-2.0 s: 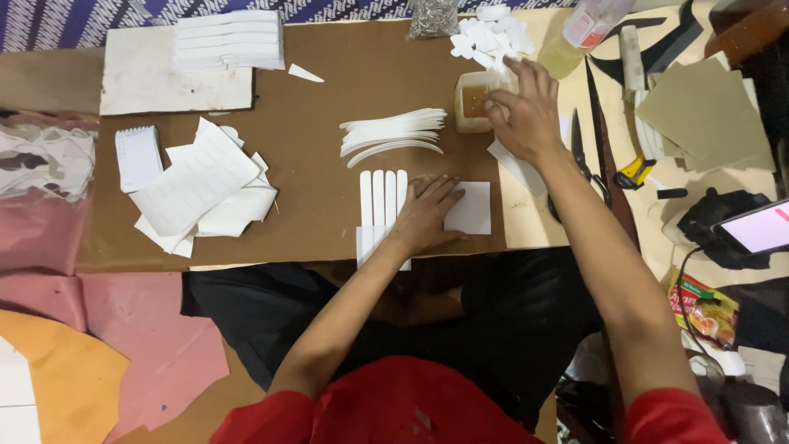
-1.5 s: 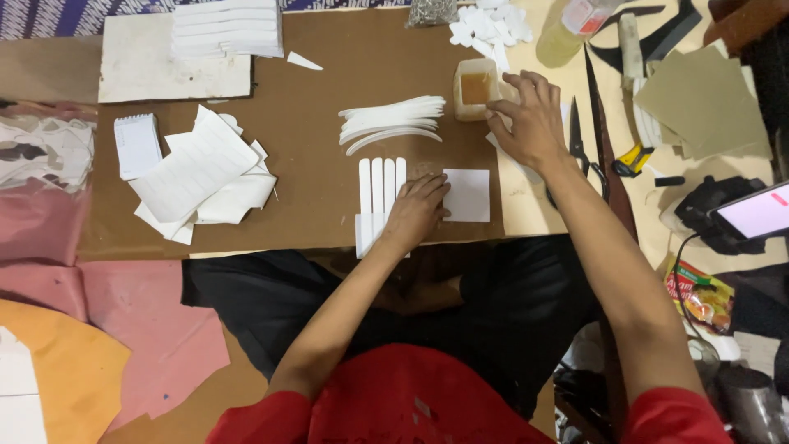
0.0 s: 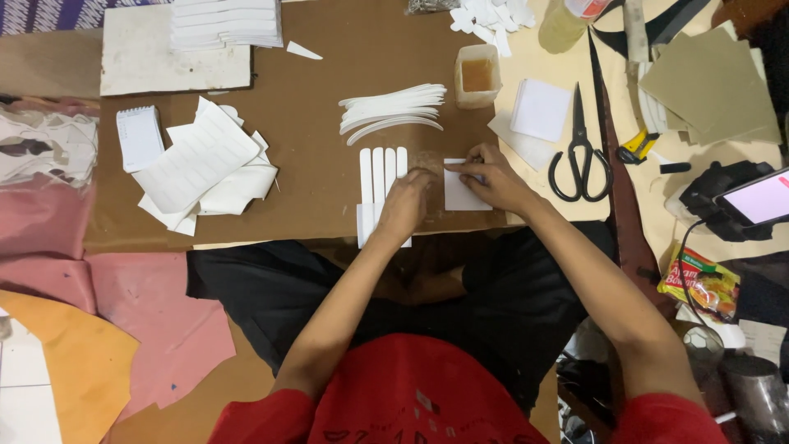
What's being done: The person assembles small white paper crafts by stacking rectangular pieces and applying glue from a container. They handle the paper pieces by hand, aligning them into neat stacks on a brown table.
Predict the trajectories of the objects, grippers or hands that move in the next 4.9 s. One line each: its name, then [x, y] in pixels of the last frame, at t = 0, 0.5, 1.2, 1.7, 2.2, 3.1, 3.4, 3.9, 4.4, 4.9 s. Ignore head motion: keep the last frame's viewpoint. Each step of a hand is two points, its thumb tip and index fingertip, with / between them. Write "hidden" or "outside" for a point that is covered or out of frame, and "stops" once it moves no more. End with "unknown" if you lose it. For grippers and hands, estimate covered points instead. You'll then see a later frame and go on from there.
left hand: [426, 187]/[437, 181] [420, 186]/[440, 172] [425, 186]/[444, 179] [420, 185]/[443, 178] [419, 182]/[439, 173] [421, 190]/[446, 176] [436, 210]/[443, 171] [427, 189]/[442, 173] stops
right hand: [463, 180]/[453, 173] [471, 201]/[465, 200] [470, 220]/[460, 214] [474, 182]/[454, 166] [471, 194]/[452, 178] [486, 144]/[486, 126] [463, 77]/[479, 59] [485, 89]/[487, 92] [484, 174]/[466, 157] [484, 175]/[465, 161]

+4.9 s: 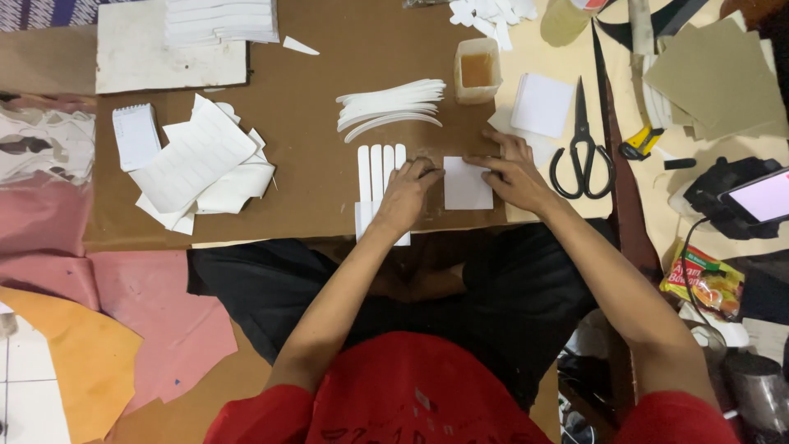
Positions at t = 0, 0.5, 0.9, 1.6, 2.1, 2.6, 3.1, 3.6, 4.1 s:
left hand: [423, 186]/[443, 177] [423, 187]/[443, 177] [427, 188]/[443, 178] [425, 188]/[441, 178] [424, 189]/[442, 177] [428, 189]/[438, 172] [446, 183]/[439, 175] [445, 185]/[440, 171] [438, 185]/[441, 172]
right hand: [484, 175]/[465, 161] [488, 199]/[466, 186] [486, 227]/[468, 216] [478, 186]/[464, 168] [486, 193]/[482, 184] [472, 73]/[481, 62] [492, 90]/[490, 88] [501, 179]/[484, 163] [503, 181]/[481, 164]

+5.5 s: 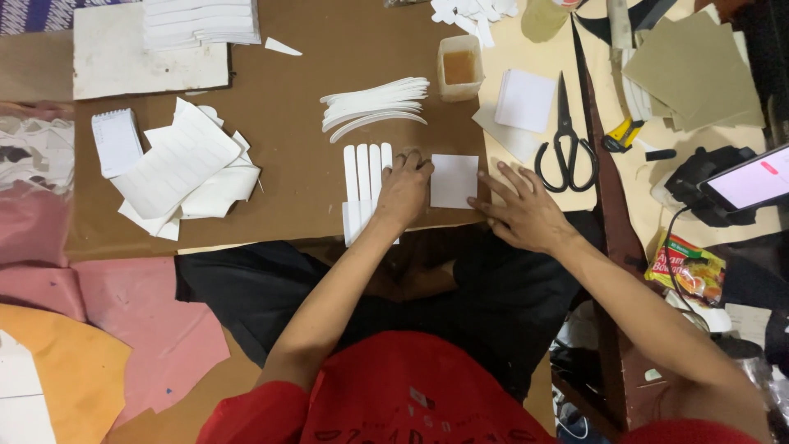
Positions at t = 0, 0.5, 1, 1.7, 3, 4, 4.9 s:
white paper square: [454, 181] [454, 181] [454, 181] [454, 181] [376, 190] [375, 169] [373, 168]
left hand: [418, 181]/[432, 170] [424, 182]/[433, 172] [423, 180]/[432, 169] [421, 179]/[430, 168] [351, 188]/[345, 186] [351, 169]/[336, 169] [349, 168]/[335, 168]
right hand: [487, 218]/[478, 204] [480, 223]/[483, 210] [469, 203]/[465, 193] [460, 205]/[451, 199] [402, 187]/[421, 174] [402, 167]/[421, 154] [401, 162]/[420, 153]

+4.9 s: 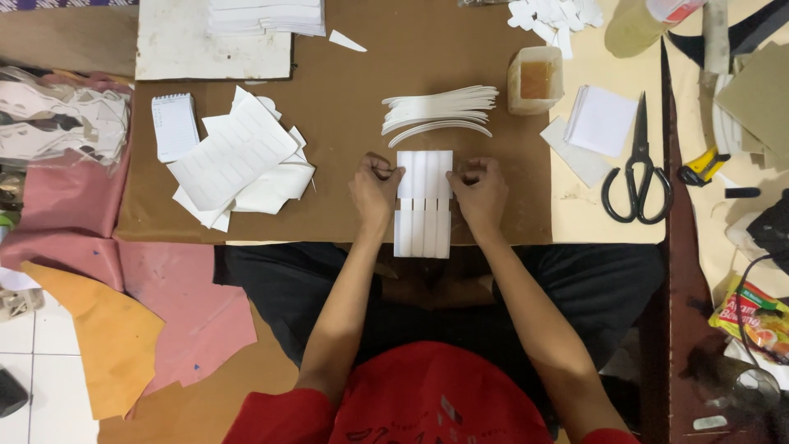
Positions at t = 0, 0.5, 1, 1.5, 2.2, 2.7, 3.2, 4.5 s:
white paper square: [424, 175] [424, 174] [427, 166] [427, 166] [427, 166] [427, 166] [427, 166] [442, 138]
panel of four joined white strips: [423, 205] [423, 205] [423, 205] [423, 205] [423, 205] [423, 205] [423, 205] [442, 161]
left hand: [400, 173]/[387, 171] [400, 172]/[392, 164] [431, 188]/[447, 158] [421, 182]/[431, 162] [427, 178]/[415, 145] [414, 178]/[417, 140] [413, 172]/[419, 128] [441, 140]/[444, 123]
right hand: [454, 172]/[474, 164] [449, 175]/[471, 157] [448, 176]/[452, 157] [409, 179]/[422, 139] [414, 190]/[432, 144] [416, 186]/[434, 141] [478, 166]/[493, 136] [497, 165]/[513, 139]

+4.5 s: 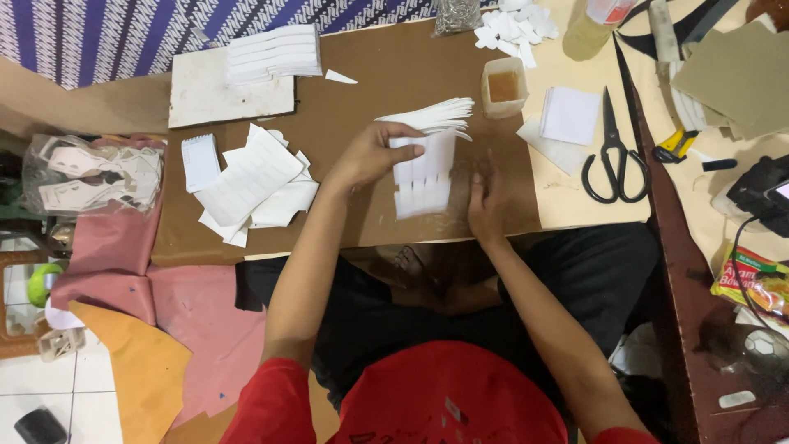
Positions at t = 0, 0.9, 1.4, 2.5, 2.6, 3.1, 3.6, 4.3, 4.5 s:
panel of four joined white strips: [423, 176] [428, 190] [439, 197] [435, 201] [427, 202] [432, 197] [416, 199] [427, 237] [392, 210]
left hand: [419, 157]/[421, 142] [399, 207]/[384, 191] [404, 189]/[410, 172] [414, 186]/[393, 172] [395, 185]/[381, 169] [399, 196]/[381, 197] [394, 198]/[388, 199] [402, 231]/[412, 221] [369, 208]/[374, 196]
right hand: [479, 176]/[490, 152] [467, 157]/[487, 145] [485, 198]/[502, 183] [450, 172]/[455, 148] [465, 163]/[465, 148] [472, 194]/[499, 172] [476, 189]/[503, 188] [466, 211]/[480, 167] [482, 182]/[500, 168]

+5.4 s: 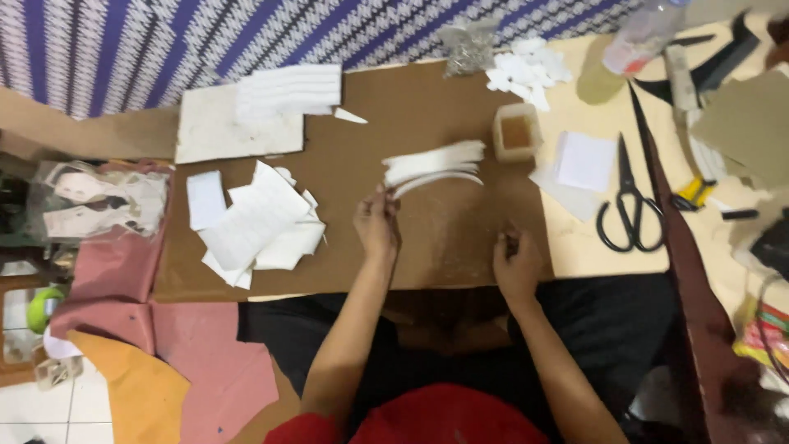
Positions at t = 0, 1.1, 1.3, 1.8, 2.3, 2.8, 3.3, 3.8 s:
square plastic glue container: [517, 132] [507, 125] [507, 123] [511, 120] stops
left hand: [379, 186]/[378, 196] [507, 159]/[471, 94] [502, 157]/[487, 107] [513, 153]/[496, 106] stops
right hand: [504, 236]/[508, 234] [544, 151]/[538, 133] [538, 149]/[530, 131] [527, 143]/[524, 119] [530, 161]/[533, 137] [533, 161]/[531, 138] [531, 154]/[540, 128] [524, 166]/[523, 155]

